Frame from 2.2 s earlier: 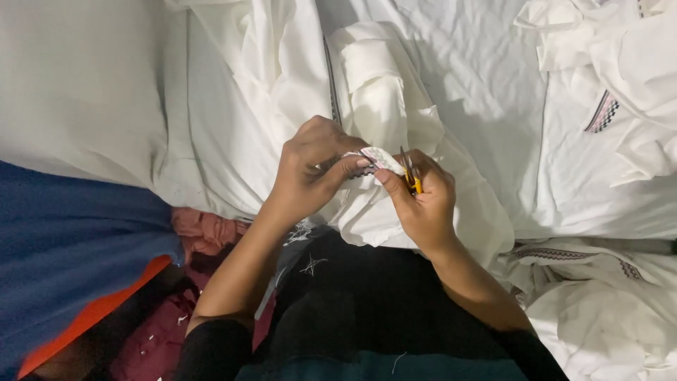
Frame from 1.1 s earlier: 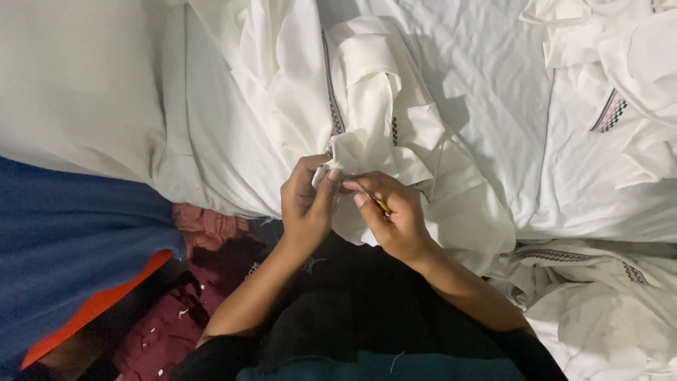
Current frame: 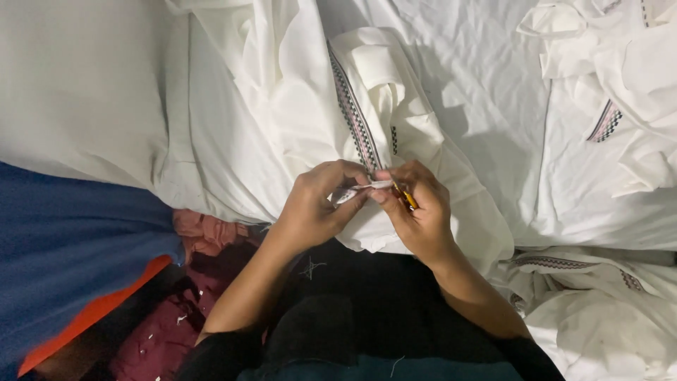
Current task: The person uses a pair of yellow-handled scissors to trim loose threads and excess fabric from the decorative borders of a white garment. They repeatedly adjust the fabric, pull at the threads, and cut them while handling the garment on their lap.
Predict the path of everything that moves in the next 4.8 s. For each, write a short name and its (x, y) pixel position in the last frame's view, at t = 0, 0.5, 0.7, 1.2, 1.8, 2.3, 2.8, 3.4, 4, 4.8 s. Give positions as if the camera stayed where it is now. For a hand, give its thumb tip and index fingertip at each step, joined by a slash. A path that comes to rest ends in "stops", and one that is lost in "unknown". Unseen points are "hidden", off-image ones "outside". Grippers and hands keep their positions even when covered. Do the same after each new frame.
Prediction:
yellow-handled thread scissors: (407, 196) (430, 179) (416, 189) (415, 194) (386, 186) (392, 182) (430, 179) (388, 207) (392, 199) (420, 184)
white garment with patterned trim: (370, 138) (370, 138) (372, 141) (373, 145) (371, 140) (370, 135) (371, 144) (361, 136) (366, 138) (354, 145)
left hand: (372, 197)/(367, 183) (369, 184)/(370, 174) (367, 193)/(373, 186) (367, 191)/(371, 187) (367, 182)/(372, 176) (364, 190)/(359, 183) (305, 180)/(304, 167) (311, 183)/(327, 174) (335, 182)/(349, 163) (250, 141)/(253, 156)
right hand: (376, 191)/(379, 173) (395, 176)/(396, 177) (385, 188)/(392, 181) (385, 189)/(393, 176) (391, 196)/(379, 167) (394, 193)/(385, 160) (415, 181)/(407, 173) (375, 192)/(368, 188) (386, 189)/(381, 195) (404, 178)/(403, 166)

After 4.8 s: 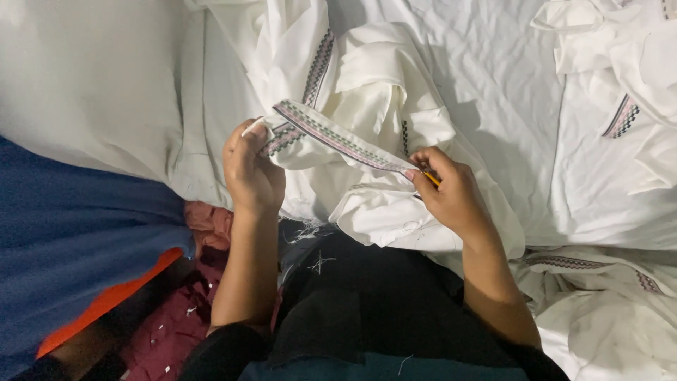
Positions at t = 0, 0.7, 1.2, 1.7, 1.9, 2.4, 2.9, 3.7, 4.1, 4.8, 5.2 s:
yellow-handled thread scissors: (431, 178) (460, 162) (473, 168) (487, 163) (492, 167) (536, 161) outside (483, 190) (479, 180) (478, 179) (450, 189)
left hand: (263, 131)/(266, 146) (211, 118)/(226, 114) (173, 100)/(187, 97) (218, 133)/(196, 103) (228, 122)/(213, 88) (270, 128)/(270, 103) (128, 119)/(128, 106) (236, 138)/(218, 118) (348, 150)/(351, 145) (299, 186)/(294, 186) (360, 177)/(360, 142)
right hand: (414, 171)/(414, 159) (438, 169)/(437, 157) (450, 173)/(455, 160) (469, 161)/(472, 153) (478, 165)/(475, 156) (532, 145)/(519, 133) (669, 150)/(658, 159) (473, 169)/(479, 179) (472, 167)/(477, 174) (459, 167)/(475, 170) (430, 172)/(441, 165)

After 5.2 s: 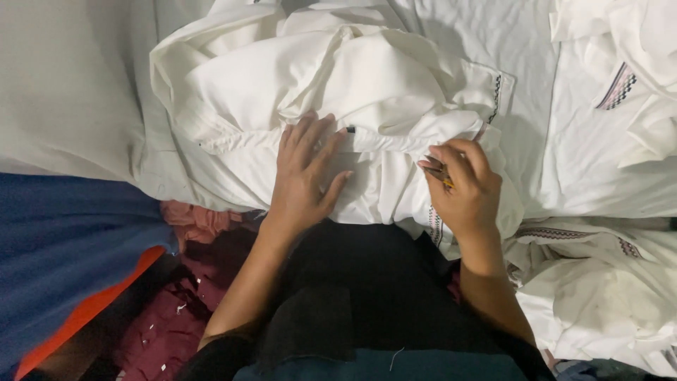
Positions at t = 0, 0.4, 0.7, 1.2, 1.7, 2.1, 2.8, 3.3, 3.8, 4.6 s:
yellow-handled thread scissors: (442, 176) (406, 158) (384, 229) (406, 152) (413, 200) (406, 171) (406, 173) (395, 180) (277, 184) (262, 176)
white garment with patterned trim: (349, 116) (349, 119) (349, 118) (352, 122) (350, 120) (351, 117) (351, 116) (344, 124) (332, 126) (331, 123)
left hand: (347, 168)/(344, 130) (342, 169)/(344, 130) (342, 167)/(344, 131) (343, 169)/(344, 135) (340, 172)/(342, 139) (302, 180)/(285, 145) (243, 128)/(241, 128) (224, 160)/(225, 164) (217, 165)/(220, 171) (217, 164)/(221, 170)
right hand: (421, 158)/(433, 150) (405, 142)/(406, 143) (377, 216)/(380, 217) (402, 145)/(412, 146) (395, 195)/(396, 181) (403, 167)/(406, 142) (406, 167)/(407, 141) (380, 183)/(384, 163) (275, 172)/(268, 189) (252, 158)/(253, 178)

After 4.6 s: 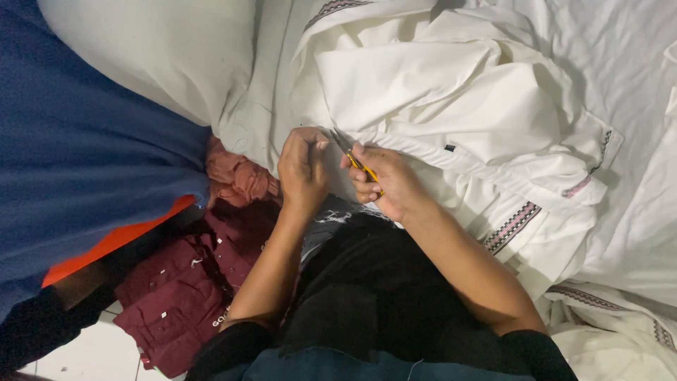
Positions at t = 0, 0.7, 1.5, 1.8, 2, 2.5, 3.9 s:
yellow-handled thread scissors: (357, 162) (377, 164) (533, 169) (534, 186) (515, 208) (567, 192) outside
white garment with patterned trim: (444, 131) (447, 132) (455, 138) (461, 137) (467, 136) (482, 158) (495, 153)
left hand: (323, 138)/(323, 144) (313, 193)/(313, 201) (356, 153)/(338, 112) (380, 167)/(405, 141) (375, 147)/(404, 135) (397, 119)/(381, 138) (381, 78)/(386, 61)
right hand: (356, 142)/(345, 161) (386, 168)/(369, 174) (526, 170)/(506, 176) (528, 183)/(507, 186) (504, 189)/(519, 181) (559, 179)/(560, 179) (663, 120)/outside

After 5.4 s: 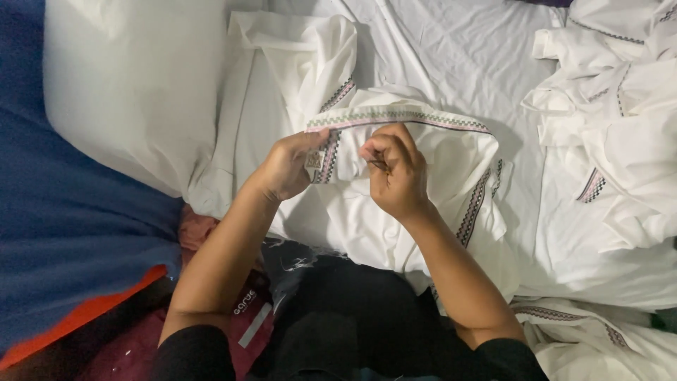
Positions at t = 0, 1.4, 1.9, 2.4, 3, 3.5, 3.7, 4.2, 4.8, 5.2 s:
yellow-handled thread scissors: (380, 163) (390, 152) (382, 168) (369, 194) (364, 176) (360, 174) (360, 173) (362, 175) (349, 180) (348, 180)
left hand: (328, 129)/(348, 137) (342, 154)/(353, 135) (349, 153)/(347, 141) (335, 141)/(334, 143) (333, 142)/(332, 147) (337, 144)/(337, 148) (338, 145)/(337, 148) (327, 140)/(326, 146) stops
right hand: (366, 146)/(365, 153) (372, 147)/(370, 154) (387, 158)/(367, 162) (376, 179)/(352, 183) (371, 162)/(351, 170) (366, 160)/(347, 174) (366, 158)/(347, 174) (366, 161)/(350, 176) (354, 166)/(339, 183) (350, 164)/(337, 181)

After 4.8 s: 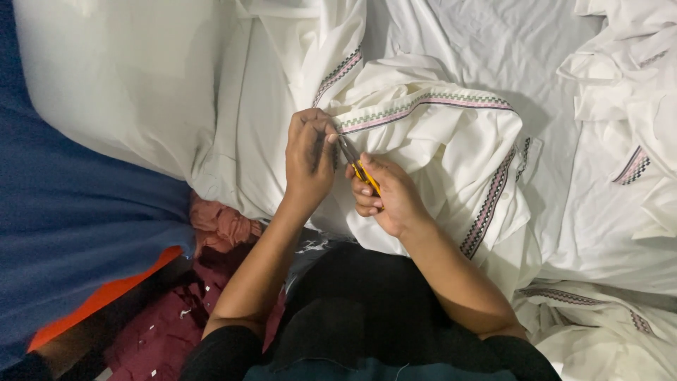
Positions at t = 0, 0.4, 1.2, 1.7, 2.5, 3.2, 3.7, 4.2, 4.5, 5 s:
yellow-handled thread scissors: (359, 167) (358, 168) (391, 155) (416, 149) (403, 151) (397, 152) (395, 154) (398, 171) (419, 146) (420, 146)
left hand: (332, 129)/(335, 136) (333, 131)/(334, 138) (296, 159)/(303, 168) (361, 148)/(356, 131) (335, 132)/(341, 145) (363, 170)/(371, 155) (361, 170)/(371, 157) (363, 158)/(370, 151) (338, 149)/(349, 125) (335, 142)/(353, 146)
right hand: (364, 153)/(348, 171) (359, 151)/(346, 168) (400, 142)/(372, 152) (415, 145)/(400, 135) (384, 147)/(385, 149) (380, 155)/(378, 149) (380, 160)/(377, 152) (380, 157)/(389, 147) (399, 145)/(398, 147) (397, 138)/(413, 159)

